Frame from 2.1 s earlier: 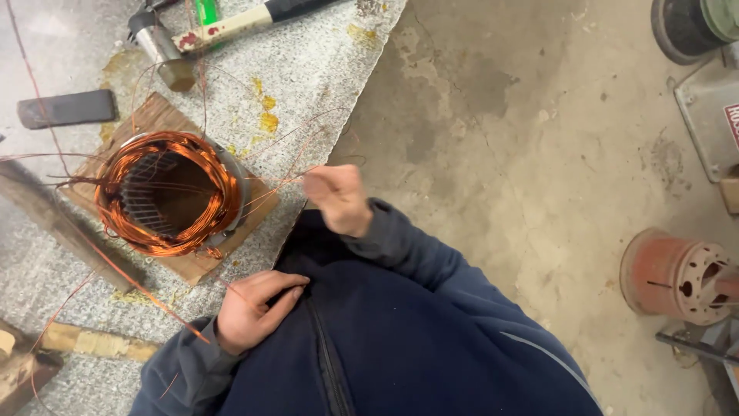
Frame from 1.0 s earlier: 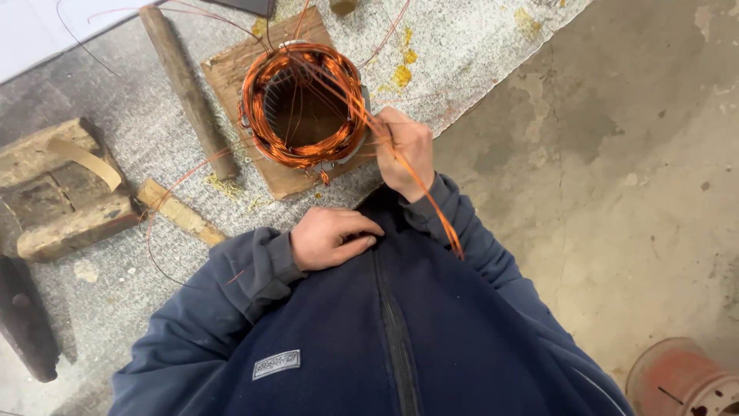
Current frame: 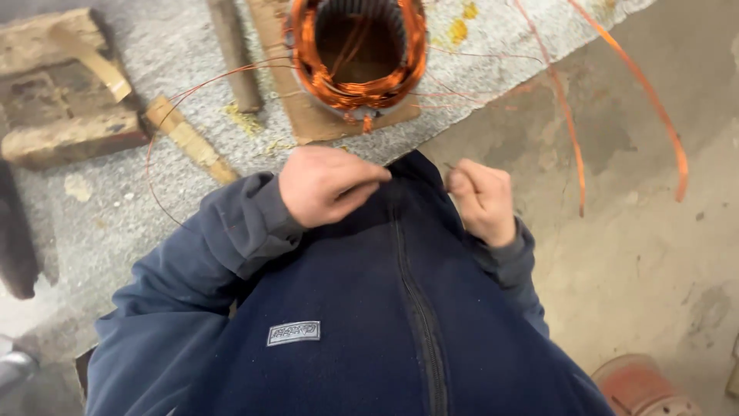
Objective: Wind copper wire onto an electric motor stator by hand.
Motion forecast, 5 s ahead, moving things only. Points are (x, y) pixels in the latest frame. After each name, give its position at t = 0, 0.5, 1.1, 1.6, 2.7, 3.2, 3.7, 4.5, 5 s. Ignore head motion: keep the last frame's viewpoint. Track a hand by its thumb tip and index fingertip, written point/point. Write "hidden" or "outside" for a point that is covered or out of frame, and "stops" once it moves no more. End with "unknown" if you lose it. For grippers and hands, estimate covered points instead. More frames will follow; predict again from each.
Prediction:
thin metal wire hook: (449, 169) (461, 146) (562, 238) hidden (477, 151) (499, 168) (439, 75) (559, 207) (611, 265)
left hand: (374, 196)/(384, 186) (346, 176)/(356, 120) (419, 216)/(437, 205) (439, 312)/(491, 347) (347, 203)/(348, 138) (366, 224)/(383, 212) (363, 219)/(381, 209) (385, 153)/(409, 135) (377, 151)/(391, 146)
right hand: (454, 171)/(452, 183) (371, 147)/(380, 151) (712, 345)/(646, 312) (418, 141)/(438, 88) (518, 104)/(508, 89) (528, 129)/(523, 115) (444, 81)/(438, 91) (440, 92)/(423, 127) outside/(696, 292)

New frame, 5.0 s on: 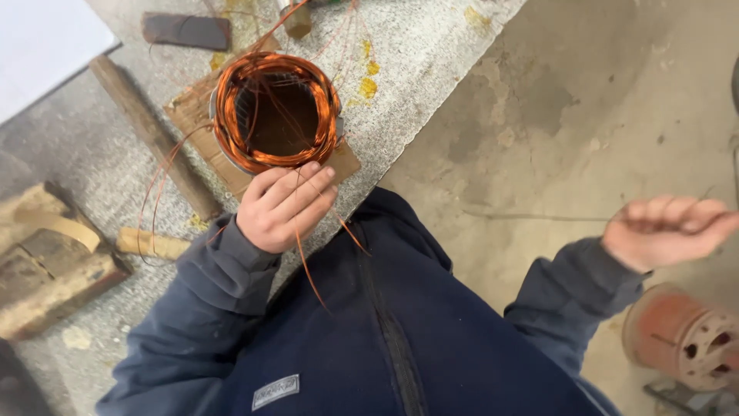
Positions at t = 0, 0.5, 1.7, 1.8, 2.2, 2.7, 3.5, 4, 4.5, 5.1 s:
motor stator with copper windings: (276, 116) (281, 111) (284, 103) (280, 105) (274, 105) (282, 108) (278, 109) (274, 111) (273, 106) (270, 101)
thin metal wire hook: (589, 220) (384, 126) (389, 121) (389, 121) (357, 125) (561, 236) (347, 141) (549, 207) (376, 144) hidden
right hand: outside/(673, 220) (369, 127)/(385, 127) (417, 144)/(422, 153) (375, 126)/(383, 131) (361, 127)/(359, 145) (673, 225)/(650, 228) (348, 139)/(354, 151) (675, 236)/(635, 229) (367, 143)/(379, 144) (343, 122)/(350, 143)

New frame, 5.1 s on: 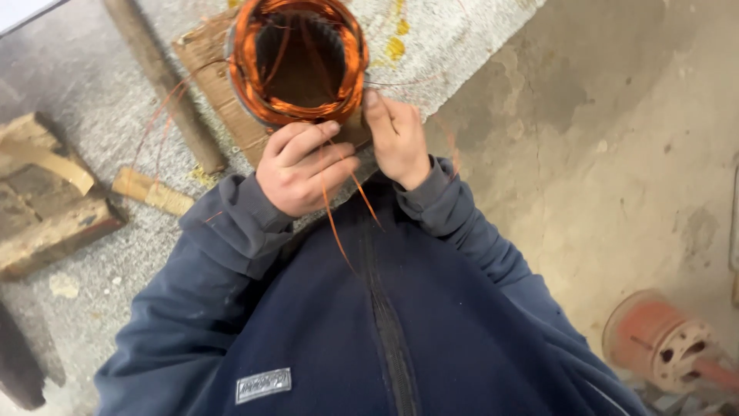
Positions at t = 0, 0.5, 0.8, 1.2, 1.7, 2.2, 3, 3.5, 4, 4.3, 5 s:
motor stator with copper windings: (297, 60) (305, 66) (307, 65) (298, 68) (305, 65) (294, 58) (309, 69) (292, 69) (292, 64) (291, 60) (292, 67)
thin metal wire hook: hidden hidden hidden (554, 222) (404, 112) (379, 128) (598, 248) (545, 212) (478, 167) (430, 134) (475, 162)
left hand: (339, 171)/(354, 159) (342, 156)/(355, 149) (343, 156)/(356, 149) (340, 157)/(352, 152) (342, 168)/(355, 156) (335, 164)/(354, 158) (346, 173)/(361, 161) (237, 156)/(223, 123) (264, 173)/(215, 84) (343, 220)/(285, 142) (384, 207)/(401, 174)
right hand: (373, 92)/(375, 116) (383, 95)/(377, 133) (423, 101)/(412, 140) (707, 199)/(679, 226) (391, 110)/(398, 120) (375, 93)/(368, 111) (718, 254)/(684, 272) (384, 145)/(390, 97) (369, 145)/(379, 54) (375, 89)/outside (551, 150)/(513, 146)

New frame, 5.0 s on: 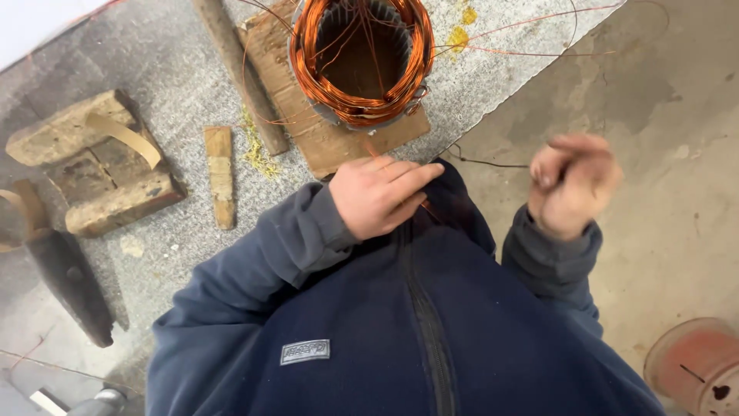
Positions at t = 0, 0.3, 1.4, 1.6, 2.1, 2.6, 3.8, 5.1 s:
thin metal wire hook: (514, 165) (499, 210) (477, 197) (489, 199) (523, 205) (563, 212) hidden (558, 247)
left hand: (416, 199)/(437, 168) (299, 160)/(305, 151) (28, 184)/(18, 177) (244, 240)/(247, 212) (379, 171)/(392, 103) (422, 160)/(429, 103) (450, 180)/(492, 153) (505, 192)/(503, 182)
right hand: (598, 161)/(557, 153) (502, 155)/(479, 163) (472, 150)/(458, 141) (462, 137)/(460, 132) (416, 104)/(415, 106) (640, 245)/(605, 232) (451, 136)/(441, 128) (691, 377)/(656, 362)

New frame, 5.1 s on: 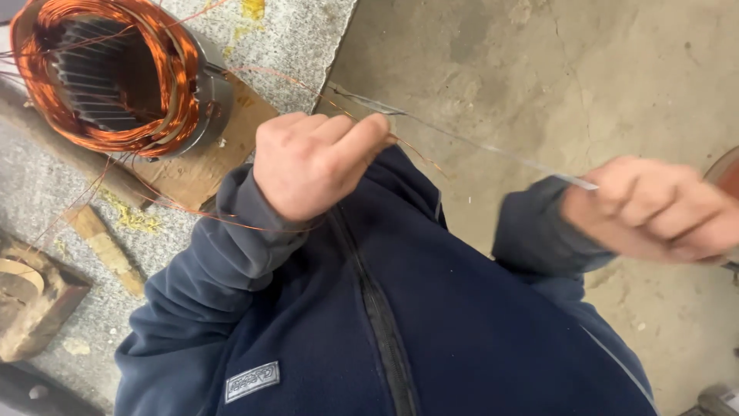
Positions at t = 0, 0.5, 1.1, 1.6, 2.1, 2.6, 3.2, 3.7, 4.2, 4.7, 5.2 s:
thin metal wire hook: (514, 157) (424, 137) (410, 134) (467, 141) (489, 151) (525, 119) (432, 110) (567, 46) outside (417, 63) (344, 63)
left hand: (388, 137)/(375, 130) (390, 159)/(394, 136) (387, 151)/(375, 140) (382, 163)/(387, 135) (362, 151)/(369, 129) (376, 148)/(380, 135) (399, 158)/(378, 150) (352, 135)/(343, 119) (419, 178)/(450, 164) (440, 164)/(469, 143) (291, 117)/(285, 67)
right hand: (717, 244)/(670, 241) (455, 188)/(462, 163) (447, 181)/(465, 156) (443, 135)/(436, 114) (455, 149)/(449, 153) (555, 120)/(578, 98) (458, 140)/(451, 118) (703, 78)/(679, 82) outside (407, 28)/outside (345, 73)/(329, 47)

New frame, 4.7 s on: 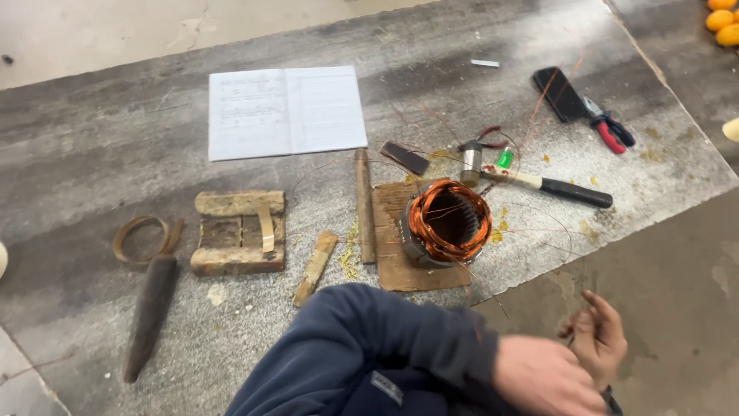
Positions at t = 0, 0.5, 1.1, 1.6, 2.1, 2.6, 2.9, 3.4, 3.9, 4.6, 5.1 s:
motor stator with copper windings: (447, 222) (447, 222) (447, 222) (475, 223) (470, 226) (463, 225) (465, 228) (467, 228) (466, 228) (474, 226) (474, 234)
thin metal wire hook: (574, 335) (541, 299) (500, 279) (534, 341) (567, 399) (534, 327) (514, 283) (488, 268) (522, 318) (575, 394) outside
left hand: (569, 409)/(602, 413) (510, 298)/(535, 278) (509, 291)/(529, 280) (500, 278)/(524, 263) (496, 276)/(514, 259) (496, 272)/(512, 259) (464, 312)/(493, 296) (469, 285)/(484, 269) (472, 284)/(484, 271) (472, 282)/(492, 270) (473, 287)/(491, 277)
right hand: (581, 314)/(586, 297) (538, 304)/(539, 286) (477, 272)/(486, 261) (493, 268)/(485, 270) (640, 407)/(613, 410) outside (517, 287)/(508, 293) (492, 270)/(487, 278) (487, 264)/(482, 274) (640, 380)/(607, 380) outside

